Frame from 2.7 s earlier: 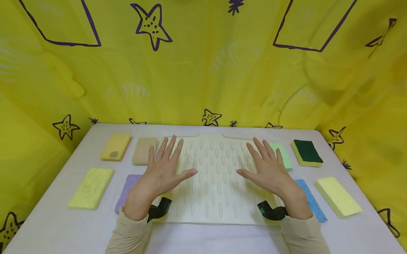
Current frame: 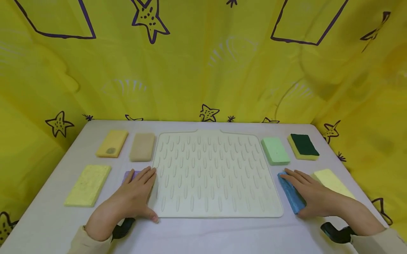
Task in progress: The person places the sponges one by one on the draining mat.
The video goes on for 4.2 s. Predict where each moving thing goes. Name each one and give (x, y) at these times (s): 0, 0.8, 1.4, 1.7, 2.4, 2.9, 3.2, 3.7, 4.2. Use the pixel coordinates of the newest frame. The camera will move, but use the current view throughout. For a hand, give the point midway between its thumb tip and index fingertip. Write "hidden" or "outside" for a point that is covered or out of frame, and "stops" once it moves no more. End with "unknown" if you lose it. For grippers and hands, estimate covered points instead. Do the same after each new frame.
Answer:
blue sponge: (296, 193) (293, 190) (280, 183) (266, 178) (241, 178) (225, 180) (215, 181) (195, 185) (177, 189)
right hand: (291, 195) (287, 193) (273, 185) (260, 180) (237, 180) (220, 182) (210, 183) (190, 188) (171, 193)

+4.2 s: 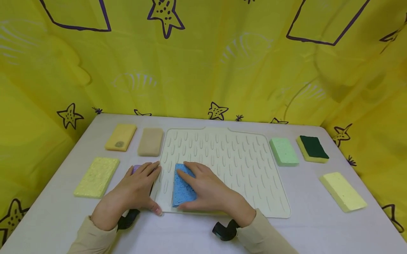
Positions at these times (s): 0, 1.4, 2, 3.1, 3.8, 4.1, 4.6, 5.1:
blue sponge: (186, 186) (170, 184) stops
pale yellow sponge: (343, 191) (343, 191) (343, 191) (343, 191) (343, 191) (343, 191) (340, 190) (335, 189)
right hand: (180, 189) (164, 189) (179, 180) (273, 178) (319, 179) (329, 178) (335, 180) (333, 179)

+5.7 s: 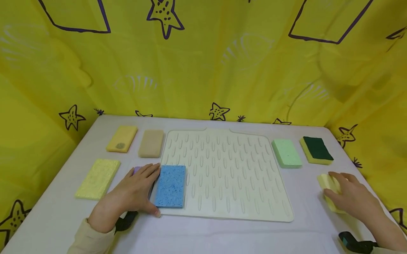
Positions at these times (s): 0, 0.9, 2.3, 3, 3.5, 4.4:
pale yellow sponge: (335, 193) (315, 182) (271, 184) (251, 184) (236, 186) (212, 187)
right hand: (331, 181) (310, 172) (267, 173) (248, 173) (232, 175) (208, 177)

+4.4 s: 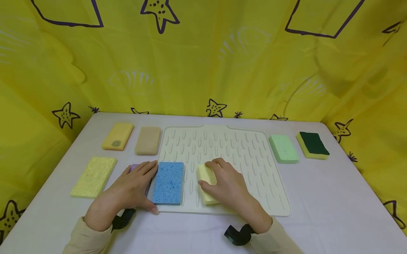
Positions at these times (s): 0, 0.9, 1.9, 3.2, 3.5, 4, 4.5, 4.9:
pale yellow sponge: (209, 184) (202, 183) stops
right hand: (206, 174) (196, 180) (197, 188) (242, 175) (255, 170) (267, 162) (272, 153) (272, 147)

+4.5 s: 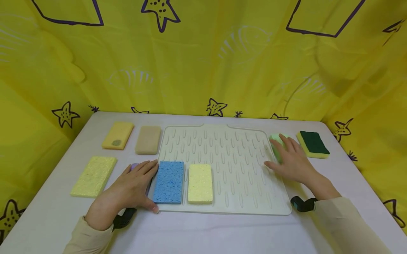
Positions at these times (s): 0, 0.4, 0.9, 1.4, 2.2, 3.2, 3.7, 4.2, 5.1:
light green sponge: (284, 147) (284, 147) (284, 147) (283, 148) (283, 149) (282, 152) (279, 153) (274, 154) (264, 160)
right hand: (272, 152) (273, 146) (274, 142) (276, 143) (278, 143) (278, 144) (274, 143) (270, 144) (258, 151)

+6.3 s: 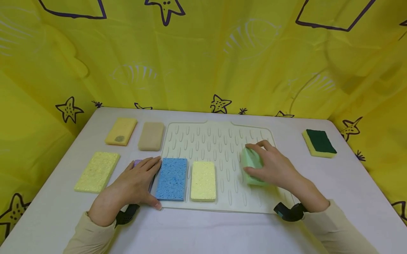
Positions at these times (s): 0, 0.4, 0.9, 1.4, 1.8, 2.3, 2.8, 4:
light green sponge: (254, 167) (249, 169) (242, 175) (238, 178) (236, 180) stops
right hand: (249, 157) (245, 161) (237, 165) (231, 168) (229, 171) (227, 173) (226, 176) (249, 176)

